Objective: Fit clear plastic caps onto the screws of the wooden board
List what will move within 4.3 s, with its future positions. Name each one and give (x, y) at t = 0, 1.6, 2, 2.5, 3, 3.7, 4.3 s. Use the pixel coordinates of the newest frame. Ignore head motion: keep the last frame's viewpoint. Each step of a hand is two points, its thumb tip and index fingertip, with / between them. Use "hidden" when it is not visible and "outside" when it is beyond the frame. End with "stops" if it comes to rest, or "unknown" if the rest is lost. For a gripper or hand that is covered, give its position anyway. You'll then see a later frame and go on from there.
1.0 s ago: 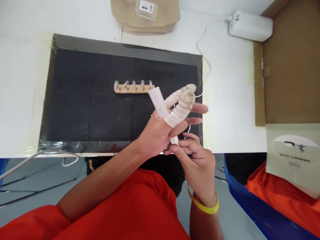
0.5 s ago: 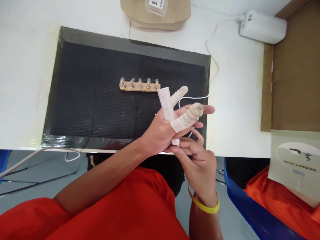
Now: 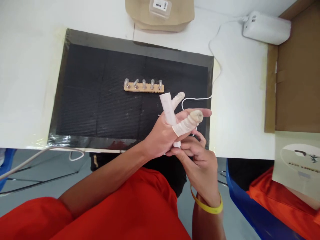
white corded UV light pen: (171, 120) (181, 121) (183, 110) (192, 122) (190, 123) (205, 133) (213, 125)
left hand: (205, 118)/(190, 90) (161, 76)/(213, 86) (148, 68)/(209, 81) (165, 80)/(223, 95) (169, 85)/(194, 87) (145, 82)/(187, 81) (158, 83)/(187, 83)
right hand: (172, 147)/(170, 153) (269, 159)/(249, 129) unknown

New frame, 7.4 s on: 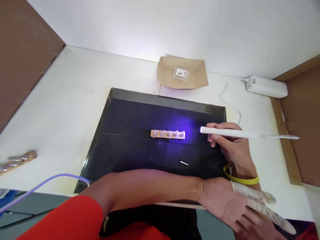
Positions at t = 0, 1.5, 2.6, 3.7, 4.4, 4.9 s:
white corded UV light pen: (229, 133) (224, 140) (212, 140) (215, 138) (221, 132) (220, 135)
left hand: (246, 191)/(273, 231) (243, 181)/(265, 214) (224, 211)/(255, 230) (104, 72)/(91, 64) (95, 74)/(75, 59) (98, 78)/(92, 70)
right hand: (211, 135)/(217, 128) (209, 142)/(209, 135) (206, 146)/(202, 135) (213, 143)/(207, 132) (215, 136)/(212, 129) (212, 138)/(211, 130)

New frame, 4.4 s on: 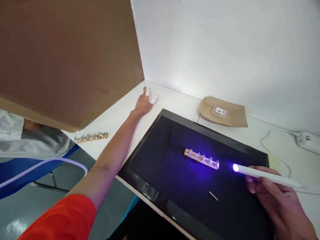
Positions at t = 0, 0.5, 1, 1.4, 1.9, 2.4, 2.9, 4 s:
left hand: (158, 97)/(149, 87) (158, 99)/(154, 94) (163, 97)/(153, 88) (160, 96)/(153, 87) (159, 96)/(153, 89) (173, 97)/(171, 89) (177, 98)/(175, 94) (167, 94)/(158, 87)

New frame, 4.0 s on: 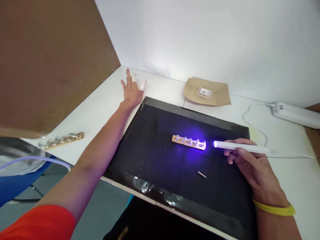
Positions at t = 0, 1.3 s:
left hand: (147, 78)/(136, 73) (139, 72)/(132, 72)
right hand: (236, 147)/(233, 142) (230, 144)/(229, 138)

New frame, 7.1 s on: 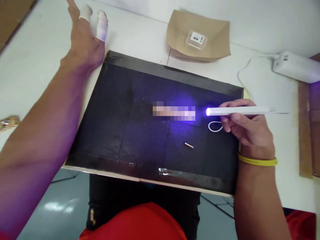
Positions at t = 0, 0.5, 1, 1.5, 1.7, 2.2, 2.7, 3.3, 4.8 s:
right hand: (229, 115)/(230, 106) (232, 112)/(232, 105) (235, 112)/(232, 105) (232, 113)/(228, 106) (231, 113)/(225, 105) (229, 114)/(221, 106) (229, 115)/(224, 106) (232, 116)/(225, 107) (230, 113)/(225, 106)

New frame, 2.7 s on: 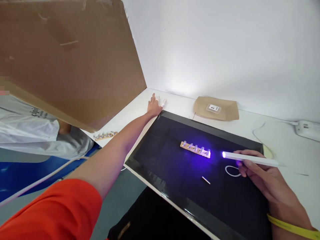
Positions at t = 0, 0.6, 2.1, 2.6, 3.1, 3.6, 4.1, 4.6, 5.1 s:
right hand: (241, 160)/(240, 153) (242, 160)/(240, 153) (241, 158)/(239, 152) (241, 158)/(238, 152) (241, 158)/(238, 152) (242, 158)/(239, 152) (239, 158)/(242, 150) (238, 161)/(246, 140) (239, 159)/(249, 139)

